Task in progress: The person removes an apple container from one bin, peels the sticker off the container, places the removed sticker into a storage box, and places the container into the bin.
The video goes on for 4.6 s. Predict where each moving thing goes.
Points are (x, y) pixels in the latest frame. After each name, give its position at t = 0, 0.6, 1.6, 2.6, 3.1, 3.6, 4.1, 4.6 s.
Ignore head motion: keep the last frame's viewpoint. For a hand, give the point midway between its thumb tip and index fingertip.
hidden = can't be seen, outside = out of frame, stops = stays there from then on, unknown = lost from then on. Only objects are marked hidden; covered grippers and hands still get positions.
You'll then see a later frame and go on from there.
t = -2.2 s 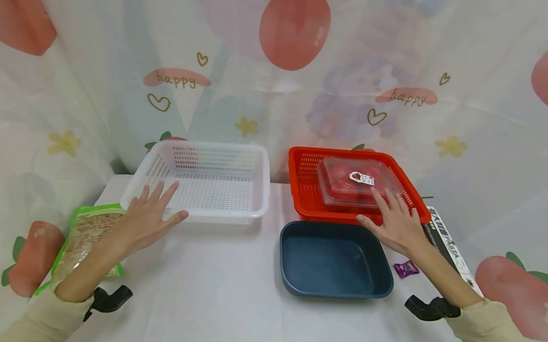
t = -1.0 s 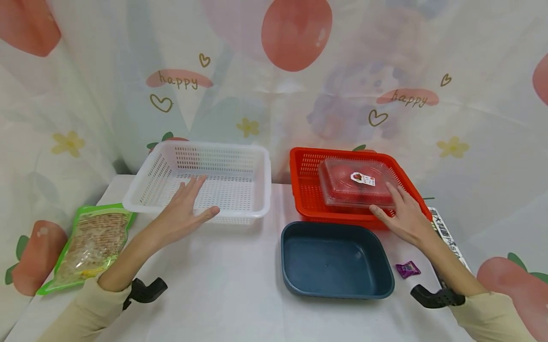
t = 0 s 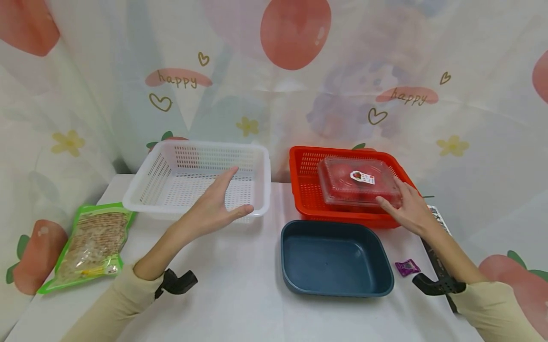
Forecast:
left hand: (255, 188) (283, 193) (310, 192) stops
right hand: (394, 189) (390, 185) (388, 179) (381, 179) (379, 181) (384, 181) (389, 177) (392, 175)

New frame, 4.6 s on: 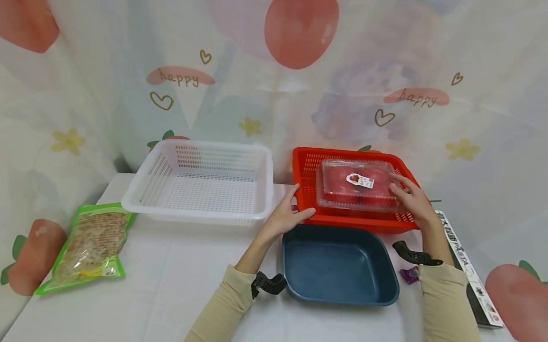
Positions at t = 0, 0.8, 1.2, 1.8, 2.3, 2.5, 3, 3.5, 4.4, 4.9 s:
clear plastic container of red apples: (358, 185) (361, 186) (361, 185) (366, 181) (366, 181) (367, 180) (365, 177) (367, 175) (364, 176) (356, 175)
white sticker with apple picture: (360, 181) (364, 180) (364, 179) (368, 176) (367, 176) (369, 175) (368, 172) (371, 170) (367, 170) (359, 168)
left hand: (317, 196) (316, 195) (316, 196) (317, 196) (317, 196) (317, 196) (316, 196) (316, 196) (326, 163) (332, 157)
right hand: (399, 179) (402, 176) (402, 176) (409, 173) (412, 173) (414, 173) (413, 172) (418, 171) (413, 170) (408, 167)

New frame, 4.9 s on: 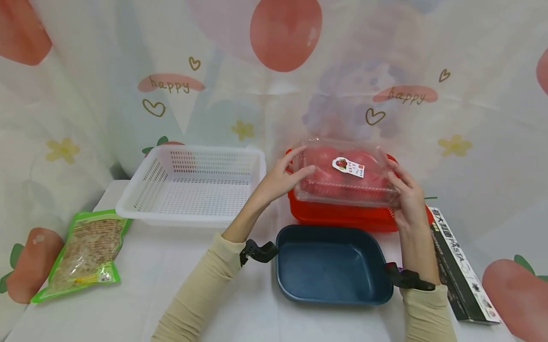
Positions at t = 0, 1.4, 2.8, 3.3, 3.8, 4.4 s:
clear plastic container of red apples: (345, 174) (300, 190) (230, 234) (204, 256) (195, 275) (199, 276)
white sticker with apple picture: (348, 167) (304, 183) (232, 227) (206, 251) (197, 269) (201, 270)
left hand: (321, 157) (269, 178) (197, 222) (173, 245) (169, 264) (174, 265)
right hand: (396, 165) (357, 182) (289, 233) (261, 259) (247, 276) (247, 275)

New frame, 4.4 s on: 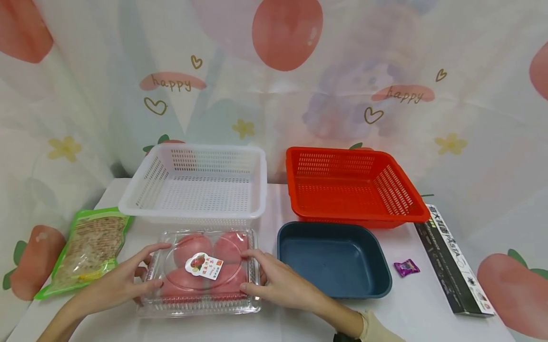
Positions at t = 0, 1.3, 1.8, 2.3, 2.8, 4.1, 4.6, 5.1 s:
left hand: (177, 261) (184, 231) stops
right hand: (250, 271) (204, 264) (196, 264) (198, 264) (199, 263) (199, 262) (201, 258) (203, 260)

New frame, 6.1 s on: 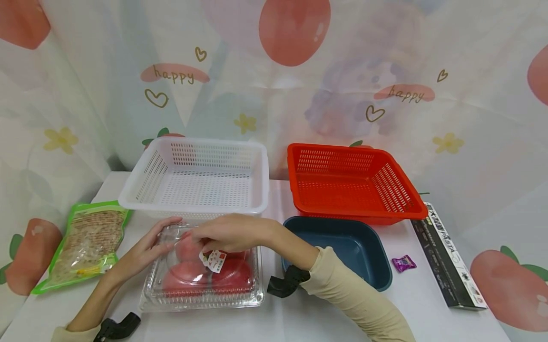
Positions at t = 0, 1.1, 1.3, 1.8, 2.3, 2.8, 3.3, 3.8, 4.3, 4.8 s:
white sticker with apple picture: (213, 259) (241, 244) (258, 242) (282, 238) (308, 244) (318, 252) (319, 255) stops
right hand: (213, 253) (249, 234) (269, 233) (299, 235) (322, 239) (327, 246) (326, 253) (327, 255) (330, 256) (337, 258)

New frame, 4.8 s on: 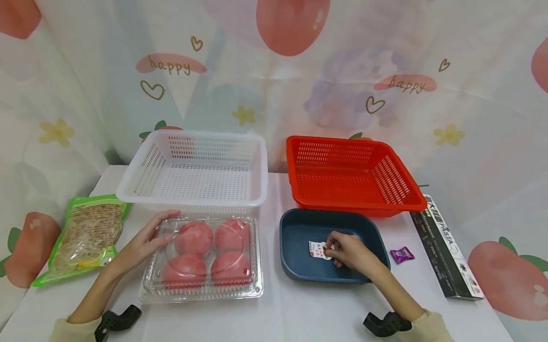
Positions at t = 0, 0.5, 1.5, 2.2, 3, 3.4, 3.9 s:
clear plastic container of red apples: (204, 258) (204, 258) (204, 258) (204, 258) (205, 260) (206, 262) (227, 249)
left hand: (185, 223) (185, 223) (185, 223) (186, 222) (175, 238) (173, 239) (188, 219)
right hand: (336, 251) (336, 247) (303, 237) (260, 237) (256, 240) (261, 240) (287, 218)

